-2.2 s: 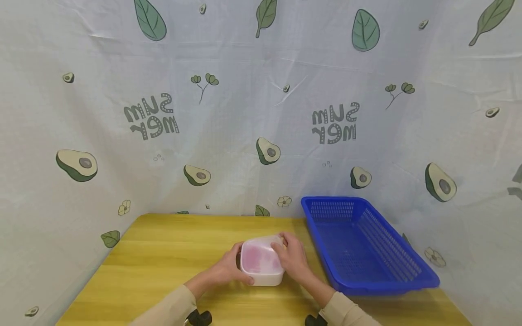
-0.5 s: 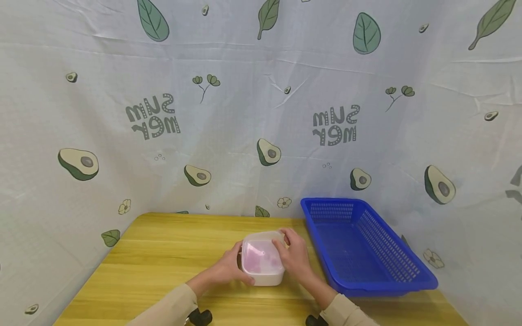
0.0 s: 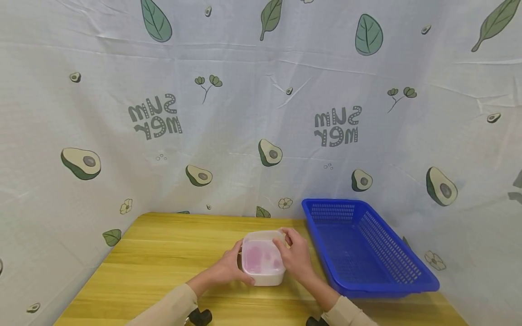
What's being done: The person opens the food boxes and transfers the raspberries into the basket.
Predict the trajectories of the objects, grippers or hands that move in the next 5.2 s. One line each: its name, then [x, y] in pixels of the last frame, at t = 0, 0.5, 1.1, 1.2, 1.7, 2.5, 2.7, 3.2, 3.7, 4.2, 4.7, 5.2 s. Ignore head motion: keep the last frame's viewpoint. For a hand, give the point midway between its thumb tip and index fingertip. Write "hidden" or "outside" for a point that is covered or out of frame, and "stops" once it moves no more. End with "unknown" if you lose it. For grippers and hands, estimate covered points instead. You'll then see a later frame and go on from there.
translucent plastic box lid: [263, 252] [263, 252] [272, 234] [270, 233] [264, 226] [260, 231] stops
right hand: [285, 238] [284, 238] [293, 228] [293, 226] [288, 224] [284, 233] [285, 235] [285, 237] [288, 240] [288, 238] [285, 235] [279, 234]

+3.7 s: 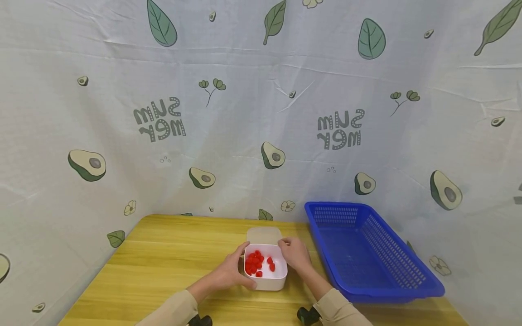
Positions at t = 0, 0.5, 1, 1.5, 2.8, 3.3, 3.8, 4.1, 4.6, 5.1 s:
right hand: [291, 243] [290, 241] [288, 238] [282, 237] [267, 245] [261, 251] [260, 255] stops

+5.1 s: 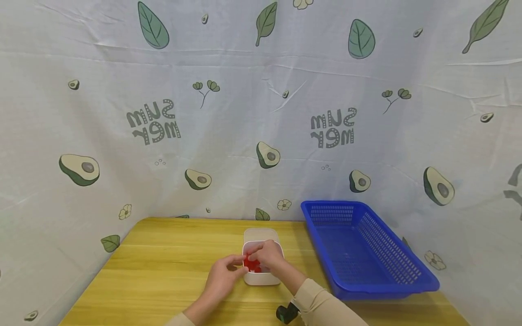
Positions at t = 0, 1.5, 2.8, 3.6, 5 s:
red raspberry: hidden hidden [253, 247] [275, 224] [324, 214]
right hand: [257, 258] [258, 259] [264, 247] [286, 225] [336, 215]

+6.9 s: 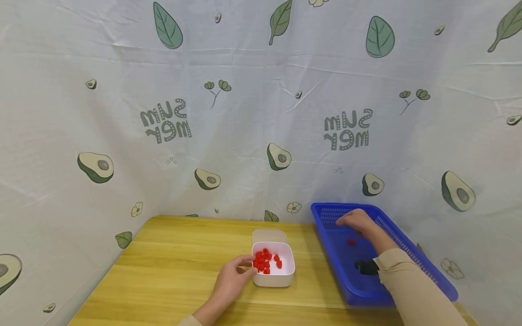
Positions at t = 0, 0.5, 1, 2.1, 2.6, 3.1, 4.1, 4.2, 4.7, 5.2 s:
right hand: [349, 228] [323, 219] [303, 225] [273, 248] [267, 256] [265, 263] [265, 268] stops

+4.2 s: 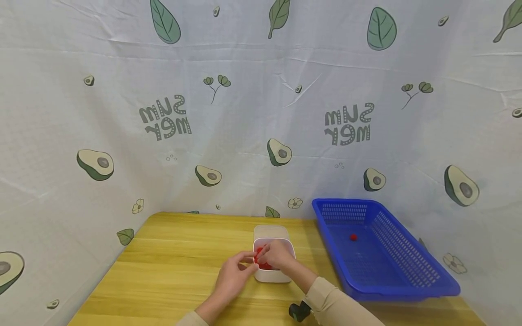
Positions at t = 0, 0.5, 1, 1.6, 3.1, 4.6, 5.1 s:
red raspberry: hidden hidden hidden [258, 256] [302, 214] [346, 225] [352, 233]
right hand: [268, 264] [268, 263] [269, 264] [270, 258] [314, 215] [364, 227] [373, 234]

